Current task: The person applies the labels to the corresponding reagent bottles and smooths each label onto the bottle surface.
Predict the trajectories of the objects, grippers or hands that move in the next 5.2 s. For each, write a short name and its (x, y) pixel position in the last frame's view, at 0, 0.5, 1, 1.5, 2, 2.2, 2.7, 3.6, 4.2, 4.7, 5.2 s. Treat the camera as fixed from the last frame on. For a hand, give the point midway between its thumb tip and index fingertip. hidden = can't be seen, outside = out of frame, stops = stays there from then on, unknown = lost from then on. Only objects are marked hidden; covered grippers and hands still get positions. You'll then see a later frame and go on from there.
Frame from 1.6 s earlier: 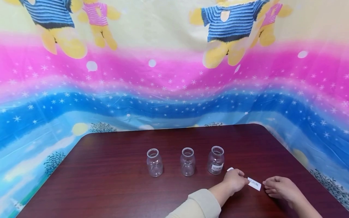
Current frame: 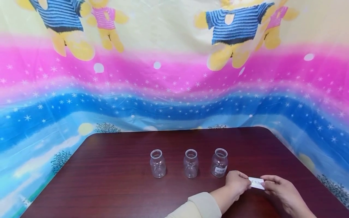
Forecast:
white printed label: (256, 183) (247, 178) (235, 174) (224, 175) (212, 177) (208, 178) (203, 182) (201, 186) (198, 182) (195, 182) (196, 186)
left hand: (252, 183) (244, 179) (232, 173) (220, 173) (209, 176) (205, 177) (198, 180) (198, 187) (195, 185) (195, 183) (197, 187)
right hand: (263, 182) (253, 176) (242, 172) (231, 172) (219, 175) (213, 177) (207, 180) (203, 182) (205, 180) (198, 184) (196, 186)

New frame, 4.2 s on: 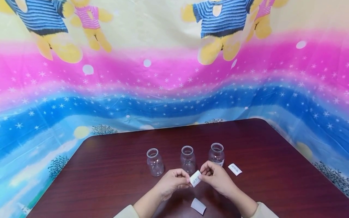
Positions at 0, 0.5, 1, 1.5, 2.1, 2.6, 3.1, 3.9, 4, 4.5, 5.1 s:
white printed label: (195, 179) (192, 179) (193, 183) (195, 184) (196, 185) (192, 185) (190, 186) (193, 184) (193, 184) (193, 180) (192, 183)
blank white label backing paper: hidden hidden hidden hidden (192, 185) (187, 185) (185, 186) (186, 184) (186, 185) (182, 190) (178, 197)
left hand: (192, 182) (192, 180) (194, 183) (195, 184) (190, 184) (186, 184) (184, 184) (185, 179) (184, 180) (181, 186) (178, 193)
right hand: (202, 175) (195, 180) (193, 182) (195, 183) (196, 182) (192, 183) (193, 184) (197, 182) stops

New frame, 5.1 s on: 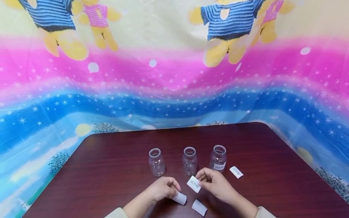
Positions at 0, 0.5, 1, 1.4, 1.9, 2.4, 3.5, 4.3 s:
white printed label: (194, 184) (193, 186) (192, 186) (193, 183) (192, 183) (190, 178) (192, 173) (191, 171)
left hand: (180, 194) (181, 188) (187, 183) (189, 181) (188, 181) (186, 178) (188, 176) (187, 174)
right hand: (199, 182) (197, 182) (196, 183) (197, 181) (197, 180) (197, 179) (198, 173) (197, 170)

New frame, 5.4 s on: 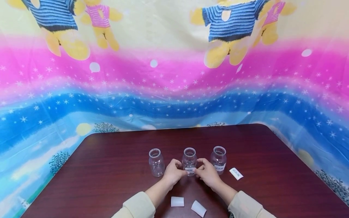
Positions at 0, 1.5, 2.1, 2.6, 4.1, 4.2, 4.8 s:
left hand: (187, 170) (187, 169) (187, 170) (186, 168) (206, 182) (210, 182) (226, 178)
right hand: (197, 166) (193, 164) (193, 166) (194, 165) (216, 176) (219, 175) (237, 174)

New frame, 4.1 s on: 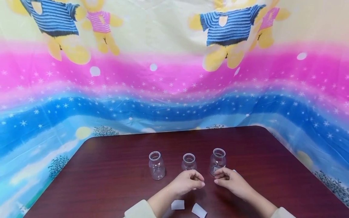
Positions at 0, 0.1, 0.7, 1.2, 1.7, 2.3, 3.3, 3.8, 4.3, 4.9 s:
white printed label: (235, 171) (235, 172) (233, 175) (235, 175) (235, 175) (235, 175) (238, 176) (240, 178) (242, 178) (237, 178)
left hand: (206, 184) (210, 184) (226, 180) (235, 178) (237, 179) (238, 178) (238, 176) (238, 176) (239, 178) (235, 176)
right hand: (216, 178) (219, 177) (237, 175) (243, 176) (243, 176) (242, 177) (245, 180) (245, 179) (246, 177) (240, 176)

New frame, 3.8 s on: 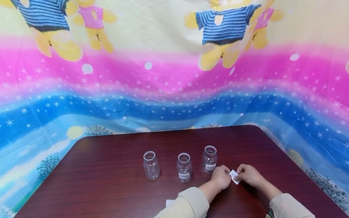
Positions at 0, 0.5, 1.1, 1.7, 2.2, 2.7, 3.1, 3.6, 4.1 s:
white printed label: (234, 177) (236, 177) (231, 177) (222, 170) (213, 172) (207, 179) (201, 184) (200, 183) (197, 182)
left hand: (232, 175) (233, 177) (229, 175) (220, 169) (210, 171) (202, 179) (196, 183) (194, 182) (192, 181)
right hand: (239, 178) (240, 176) (234, 175) (228, 169) (218, 168) (212, 175) (207, 179) (204, 178) (202, 178)

